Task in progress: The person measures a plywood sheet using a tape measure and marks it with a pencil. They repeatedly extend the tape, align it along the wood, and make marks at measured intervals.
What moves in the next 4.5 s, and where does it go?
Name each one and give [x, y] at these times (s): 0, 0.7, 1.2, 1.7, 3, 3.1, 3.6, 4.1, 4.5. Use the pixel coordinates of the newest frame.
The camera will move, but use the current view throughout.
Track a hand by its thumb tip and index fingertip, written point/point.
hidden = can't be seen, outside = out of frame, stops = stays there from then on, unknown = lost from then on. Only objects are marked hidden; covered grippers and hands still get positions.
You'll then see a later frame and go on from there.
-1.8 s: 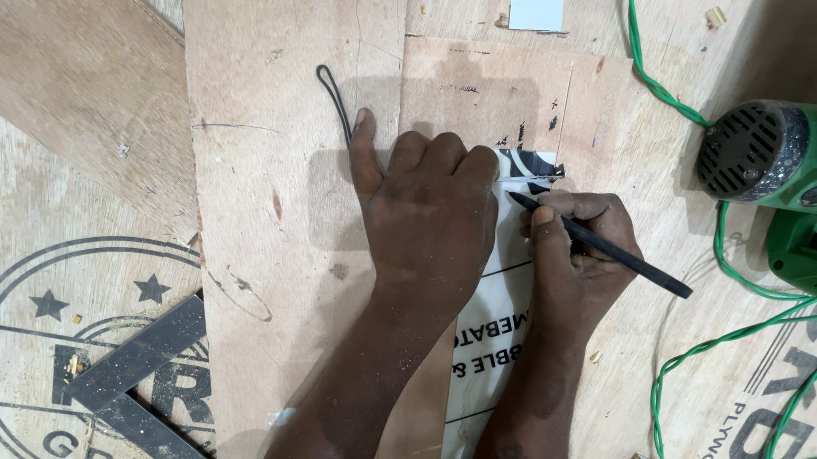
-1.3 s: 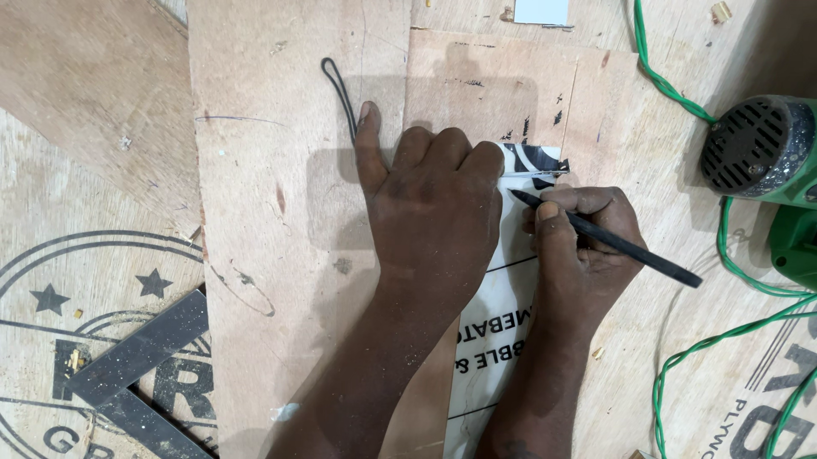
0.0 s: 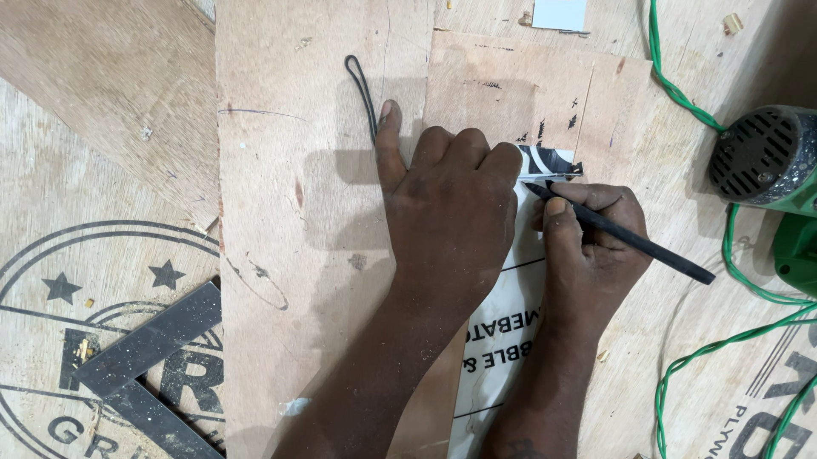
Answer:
black pen: [619, 232] [615, 230] [614, 228] [615, 234] [612, 228] [613, 231] [606, 229] stops
right hand: [555, 204]/[563, 199] [553, 203]/[556, 195] [552, 203]/[557, 194] [551, 205]/[558, 197] [553, 204]/[558, 194] [551, 202]/[555, 194] [549, 202]/[552, 195] stops

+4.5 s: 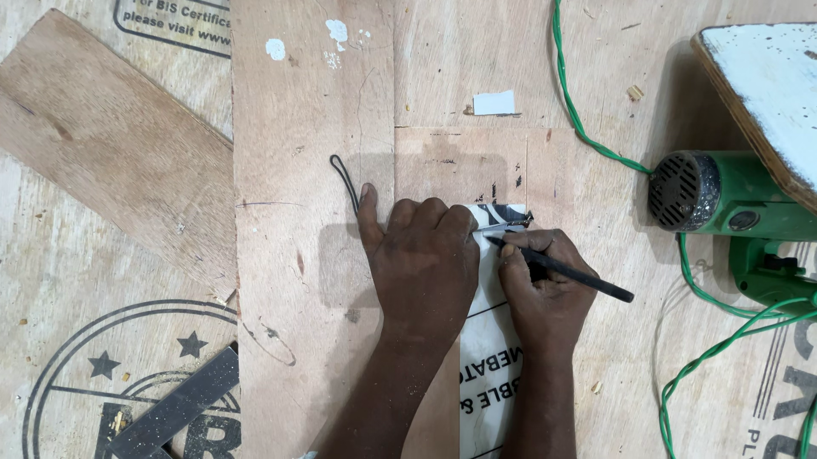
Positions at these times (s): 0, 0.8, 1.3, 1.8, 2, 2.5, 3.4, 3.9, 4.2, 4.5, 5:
black pen: [559, 268] [565, 269] [558, 268] [559, 268] [557, 266] [561, 269] [556, 269] [559, 270] [579, 274] outside outside
blue tape measure: [448, 242] [447, 238] [444, 233] [445, 233] [445, 231] [445, 231] [445, 232] [445, 233] [443, 224] [445, 223] outside
left hand: [465, 237]/[467, 229] [467, 231]/[466, 228] [466, 220]/[460, 213] [464, 219]/[460, 214] [465, 220]/[463, 214] [464, 220]/[462, 214] [465, 222]/[463, 216] [464, 221]/[462, 217] [460, 214]/[458, 207] [463, 212]/[457, 205] outside
right hand: [508, 250]/[508, 243] [516, 248]/[518, 245] [509, 247]/[513, 240] [510, 248]/[511, 242] [509, 245]/[510, 239] [511, 249]/[511, 243] [506, 247]/[507, 243] [511, 251]/[511, 247] [565, 247]/[565, 231] [518, 427]/[537, 394] [513, 438]/[524, 406]

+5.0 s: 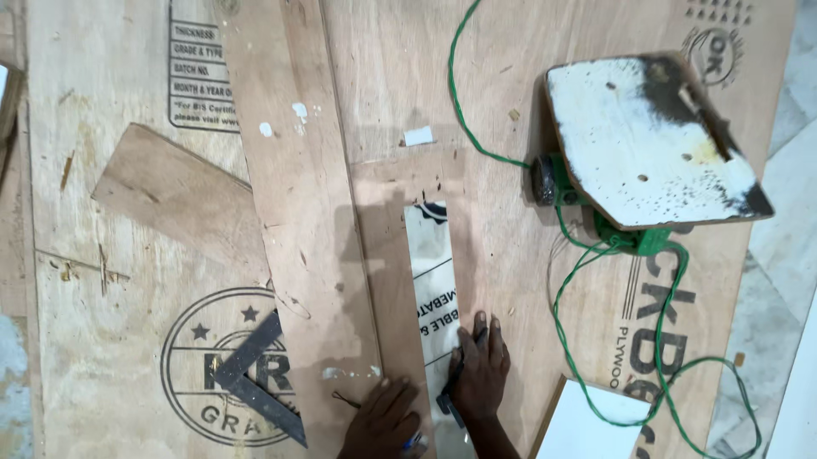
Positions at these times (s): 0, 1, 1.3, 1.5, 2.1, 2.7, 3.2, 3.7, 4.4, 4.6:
black pen: [460, 362] [465, 364] outside outside outside outside outside outside outside outside
blue tape measure: [408, 439] [417, 420] [416, 425] [419, 431] outside outside outside outside outside outside
left hand: [422, 427]/[412, 413] [435, 428]/[422, 398] [433, 430]/[419, 399] [429, 437]/[419, 409] outside outside outside outside outside outside
right hand: [457, 347]/[464, 327] [459, 345]/[466, 327] outside/[456, 452] outside outside outside outside outside outside outside

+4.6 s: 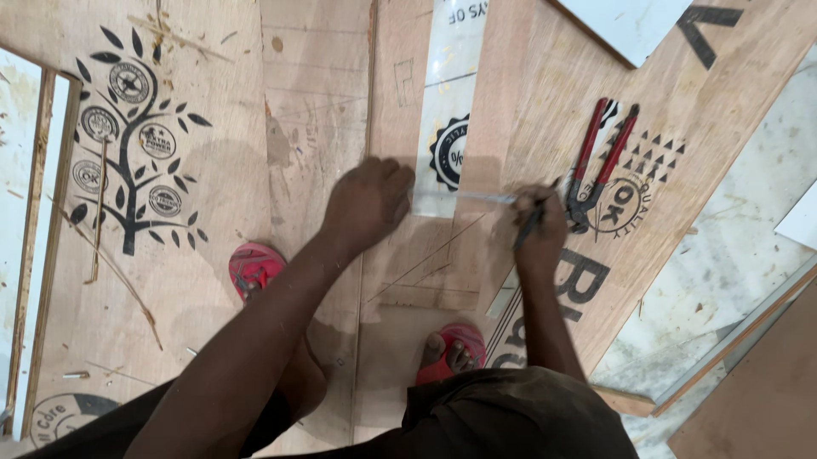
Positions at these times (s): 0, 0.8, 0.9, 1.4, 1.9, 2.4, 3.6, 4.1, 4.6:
black pen: [535, 214] [496, 214] [484, 217] [469, 218] [467, 218] [468, 221] [471, 219] [471, 238] [463, 231]
left hand: [404, 197]/[401, 186] [419, 197]/[418, 194] stops
right hand: [523, 194]/[523, 195] [480, 198]/[485, 192] [471, 202]/[473, 196] [455, 206]/[458, 193] [453, 208]/[464, 196] [453, 209]/[465, 200] [453, 211]/[465, 195] [441, 223]/[446, 219] [437, 215]/[439, 213]

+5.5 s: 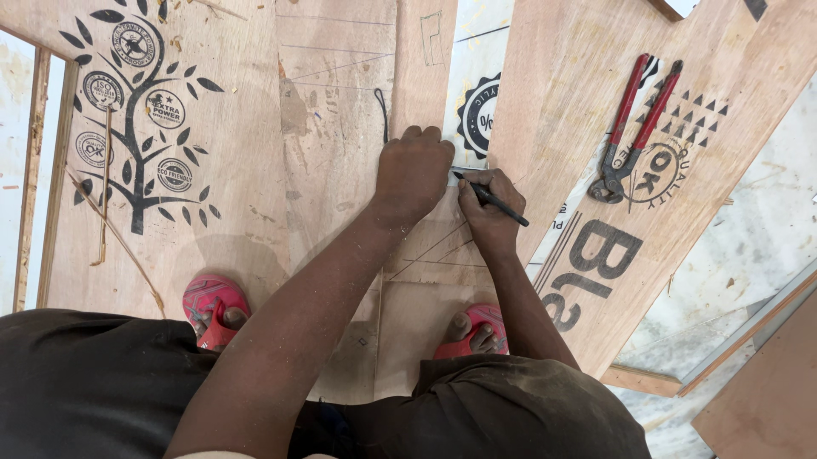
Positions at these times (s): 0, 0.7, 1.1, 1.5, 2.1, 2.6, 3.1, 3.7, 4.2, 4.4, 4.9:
blue tape measure: [434, 163] [434, 164] [434, 164] [435, 162] [434, 164] [436, 163] [429, 161] [409, 188] stops
left hand: [435, 164]/[439, 162] [433, 164]/[438, 163] [435, 163]/[438, 163] [435, 162]/[438, 163] [436, 161]/[438, 162] [437, 162]/[439, 164] [430, 118]/[426, 112] [430, 164]/[434, 159] stops

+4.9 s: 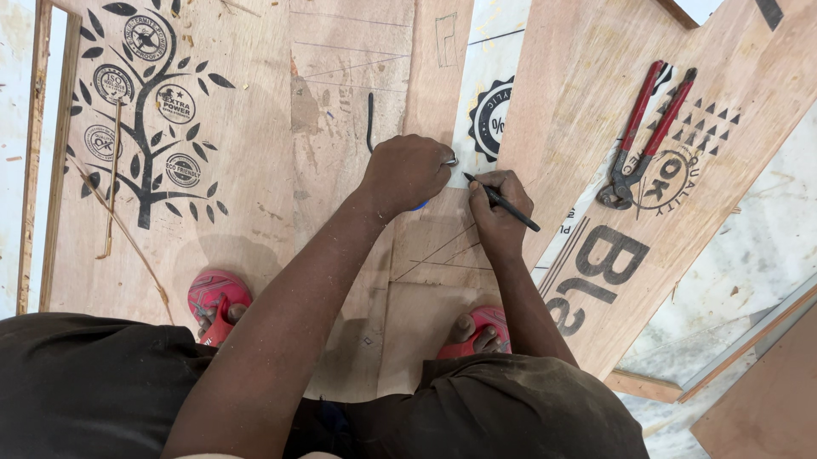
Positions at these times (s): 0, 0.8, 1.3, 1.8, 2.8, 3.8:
black pen: [502, 201] [502, 202] [500, 206] [500, 206] [448, 249] hidden
blue tape measure: [419, 190] [418, 189] [420, 188] [420, 187] [358, 133] [281, 152]
left hand: [441, 169]/[446, 163] [441, 171]/[446, 165] [443, 169]/[447, 162] [444, 169]/[446, 163] [363, 89]/[352, 73] [320, 100]/[296, 117]
right hand: [477, 185]/[480, 183] [475, 185]/[478, 183] [475, 186]/[482, 185] [475, 186]/[481, 185] [454, 221]/[436, 213] [415, 196]/[415, 176]

